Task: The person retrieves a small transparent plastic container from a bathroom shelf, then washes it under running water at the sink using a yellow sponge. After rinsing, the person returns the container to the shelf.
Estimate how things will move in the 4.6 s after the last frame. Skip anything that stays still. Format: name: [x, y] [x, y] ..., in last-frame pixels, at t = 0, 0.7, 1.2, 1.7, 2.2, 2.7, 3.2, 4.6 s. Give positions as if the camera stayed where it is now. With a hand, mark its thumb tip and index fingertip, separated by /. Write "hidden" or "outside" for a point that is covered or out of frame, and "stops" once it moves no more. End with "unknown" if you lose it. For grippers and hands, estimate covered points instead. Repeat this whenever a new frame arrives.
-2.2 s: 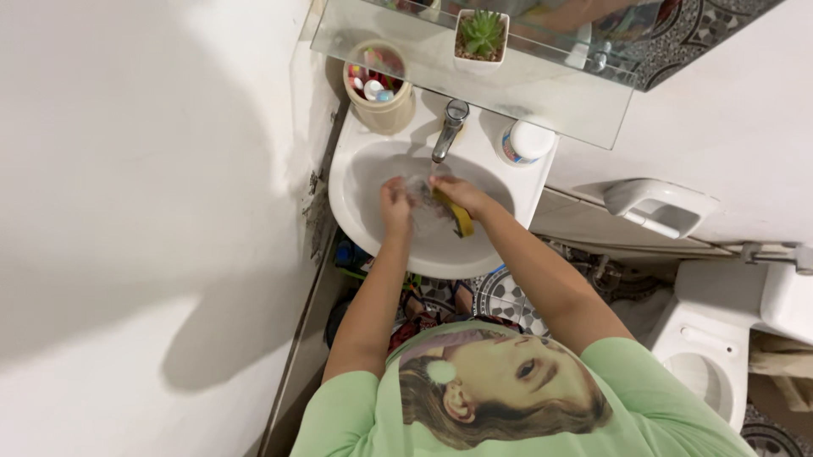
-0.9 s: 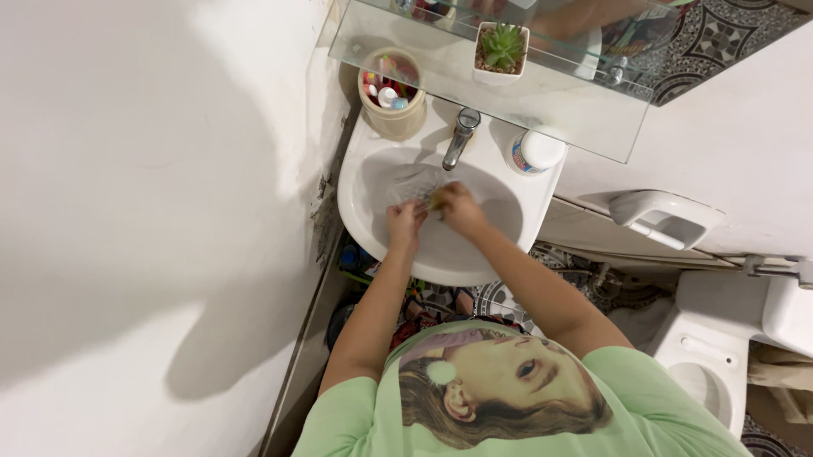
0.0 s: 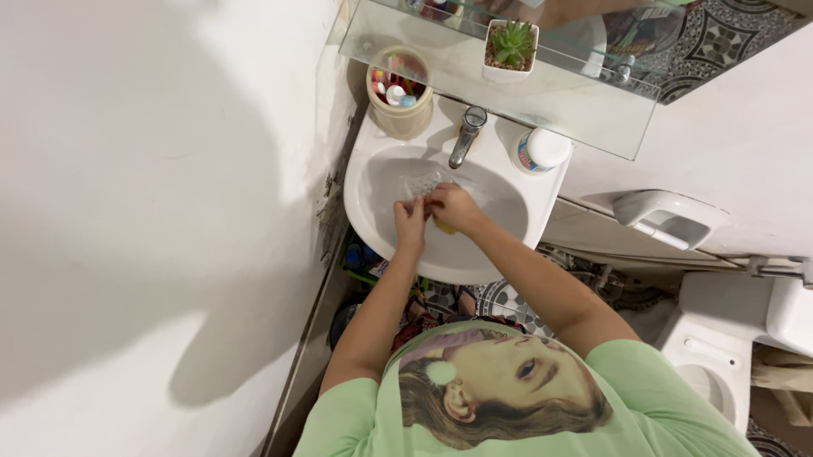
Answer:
yellow and green sponge: [442, 220] [432, 207] [439, 217] [433, 200] [430, 202] [446, 200] [441, 179] [449, 197]
left hand: [419, 198]/[415, 204] [420, 196]/[417, 203] [424, 197]/[413, 193] [442, 205]/[435, 185] [440, 210]/[442, 187] [438, 211]/[440, 190] [440, 192]/[426, 173] [420, 190]/[419, 179]
right hand: [431, 207]/[428, 201] [434, 206]/[429, 203] [431, 198]/[431, 194] [443, 205]/[438, 199] [440, 209]/[434, 202] [445, 179]/[443, 173] [440, 189]/[441, 172] [448, 191]/[450, 182]

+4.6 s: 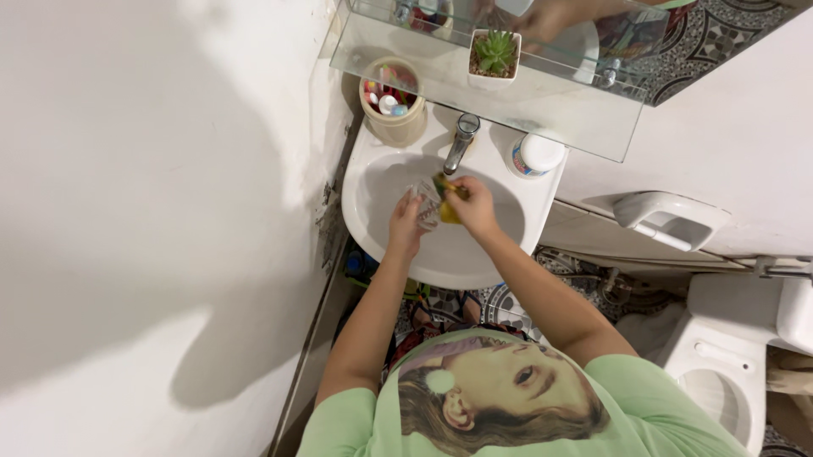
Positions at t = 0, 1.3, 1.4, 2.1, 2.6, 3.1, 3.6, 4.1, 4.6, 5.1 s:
clear plastic soap dish: [424, 204] [427, 206] [429, 206] [433, 208] [438, 191] [431, 201] [425, 204] [420, 200] [420, 191] [411, 185]
yellow and green sponge: [448, 202] [451, 211] [456, 213] [454, 212] [455, 210] [442, 217] [440, 204] [444, 204] [453, 199] [438, 205]
left hand: [419, 195]/[418, 184] [429, 212]/[427, 195] [429, 214]/[426, 197] [437, 220]/[437, 199] [444, 184]/[431, 180] [427, 170]/[431, 179] [425, 191]/[415, 194] [409, 191]/[407, 192] [420, 198]/[396, 186] [404, 180]/[425, 182]
right hand: [447, 195]/[449, 187] [443, 198]/[430, 184] [443, 200]/[432, 185] [445, 187]/[440, 184] [454, 184]/[451, 180] [438, 204]/[438, 193] [443, 204]/[441, 197] [451, 203]/[447, 197] [447, 193]/[448, 185] [438, 209]/[435, 207]

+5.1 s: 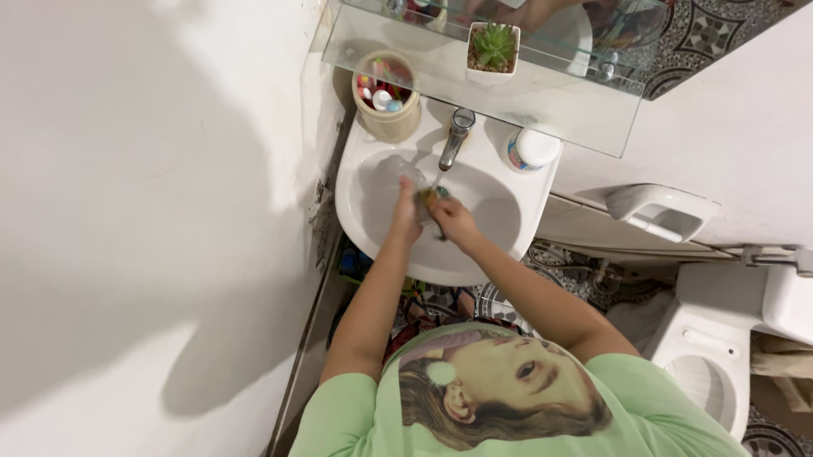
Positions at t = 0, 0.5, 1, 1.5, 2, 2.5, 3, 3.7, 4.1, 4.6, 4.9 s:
clear plastic soap dish: [408, 182] [424, 196] [424, 187] [433, 213] [424, 209] [432, 198] [434, 199] [435, 196] [435, 193] [436, 203] [431, 213]
yellow and green sponge: [434, 202] [426, 197] [428, 196] [435, 176] [440, 186] [448, 185] [444, 190] [433, 199] [427, 204] [439, 189] [428, 196]
left hand: [401, 177]/[422, 179] [401, 182]/[432, 182] [403, 170]/[430, 176] [418, 188]/[440, 196] [426, 205]/[420, 200] [435, 208]/[416, 182] [444, 220]/[422, 167] [417, 182]/[420, 192] stops
right hand: [435, 206]/[432, 203] [432, 208]/[429, 199] [429, 210]/[428, 194] [435, 174]/[434, 164] [430, 163]/[430, 166] [450, 192]/[445, 180] [445, 189]/[444, 182] [433, 210]/[432, 194] [426, 204]/[422, 198] [443, 186]/[439, 184] [433, 201]/[430, 194]

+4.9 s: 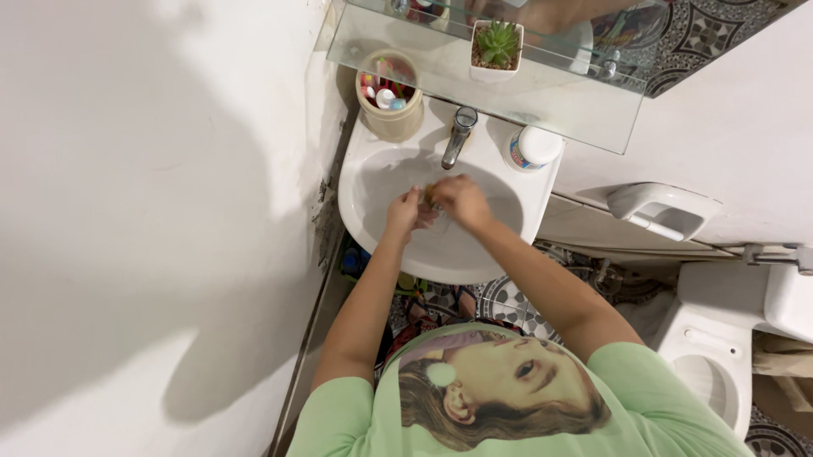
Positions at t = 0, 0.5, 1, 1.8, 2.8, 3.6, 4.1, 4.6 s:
clear plastic soap dish: [433, 213] [432, 205] [426, 190] [424, 198] [425, 209] [435, 210] [433, 196] [435, 225]
yellow and green sponge: [431, 196] [435, 187] [461, 189] [434, 187] [432, 212] [432, 183] [451, 206] [435, 206]
left hand: [415, 185]/[424, 193] [424, 186]/[427, 191] [424, 203]/[418, 188] [424, 202]/[420, 195] [419, 186]/[429, 187] [419, 186]/[449, 194] [413, 190]/[442, 198] [411, 198]/[444, 209]
right hand: [436, 201]/[433, 194] [434, 196]/[433, 192] [458, 179]/[457, 176] [439, 201]/[437, 188] [435, 200]/[432, 196] [436, 189]/[434, 178] [453, 202]/[448, 198] [426, 222]/[427, 202]

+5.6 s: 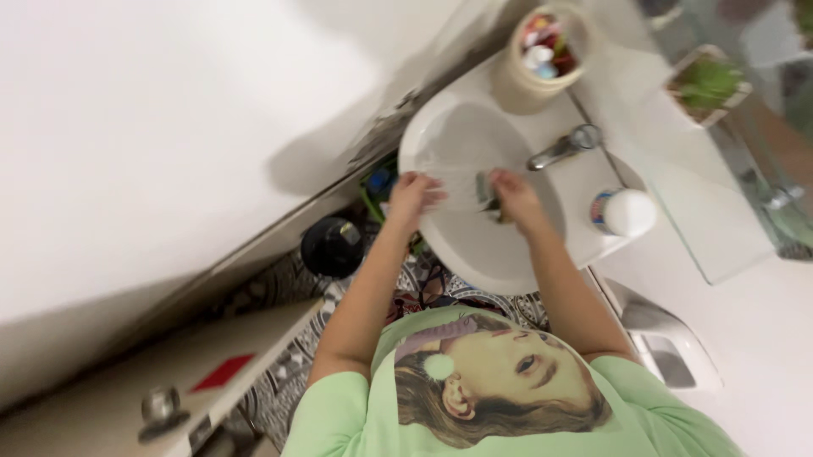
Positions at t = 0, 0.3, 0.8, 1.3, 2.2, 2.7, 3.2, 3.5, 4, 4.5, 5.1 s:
clear plastic soap dish: [453, 189] [471, 175] [471, 164] [465, 164] [466, 183] [487, 170] [477, 171] [460, 191] [485, 175] [471, 176] [477, 177]
yellow and green sponge: [489, 196] [491, 186] [483, 198] [468, 198] [490, 198] [500, 188] [498, 189] [497, 173] [514, 185] [508, 173] [503, 165]
left hand: [429, 176]/[428, 173] [469, 166]/[458, 158] [480, 157]/[470, 153] [464, 151]/[459, 151] [470, 194]/[471, 177] [493, 179]/[491, 158] [488, 160]/[477, 144] [464, 173]/[458, 154] [499, 156]/[482, 142] [469, 157]/[467, 157] [490, 151]/[483, 164]
right hand: [495, 180]/[493, 175] [489, 180]/[492, 175] [483, 180]/[484, 171] [467, 175]/[466, 175] [488, 180]/[487, 176] [507, 178]/[509, 164] [508, 166]/[498, 164] [493, 159]/[496, 149] [482, 198]/[509, 173] [487, 174]/[509, 164] [489, 177]/[502, 151]

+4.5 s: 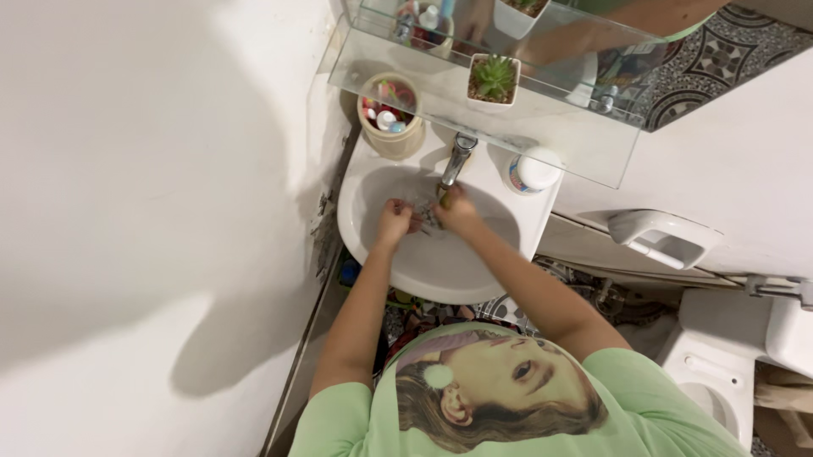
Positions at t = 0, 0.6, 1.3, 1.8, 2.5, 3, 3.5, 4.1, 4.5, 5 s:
clear plastic soap dish: [423, 216] [426, 216] [438, 213] [437, 210] [411, 191] [422, 205] [474, 223] [638, 326] outside outside
yellow and green sponge: [443, 198] [430, 200] hidden hidden [463, 200] [457, 234] [457, 234] [457, 234] hidden hidden
left hand: [410, 205]/[409, 204] [419, 191]/[423, 202] [440, 195]/[429, 186] [441, 210]/[441, 194] [418, 210]/[404, 199] [395, 206]/[399, 199] [443, 232]/[445, 205] [615, 296]/[627, 276] outside outside
right hand: [432, 206]/[444, 186] [433, 210]/[426, 186] [455, 190]/[461, 196] [450, 158]/[460, 137] [459, 212]/[464, 191] [456, 204]/[459, 193] [502, 242]/[500, 230] [680, 359]/[688, 349] outside outside

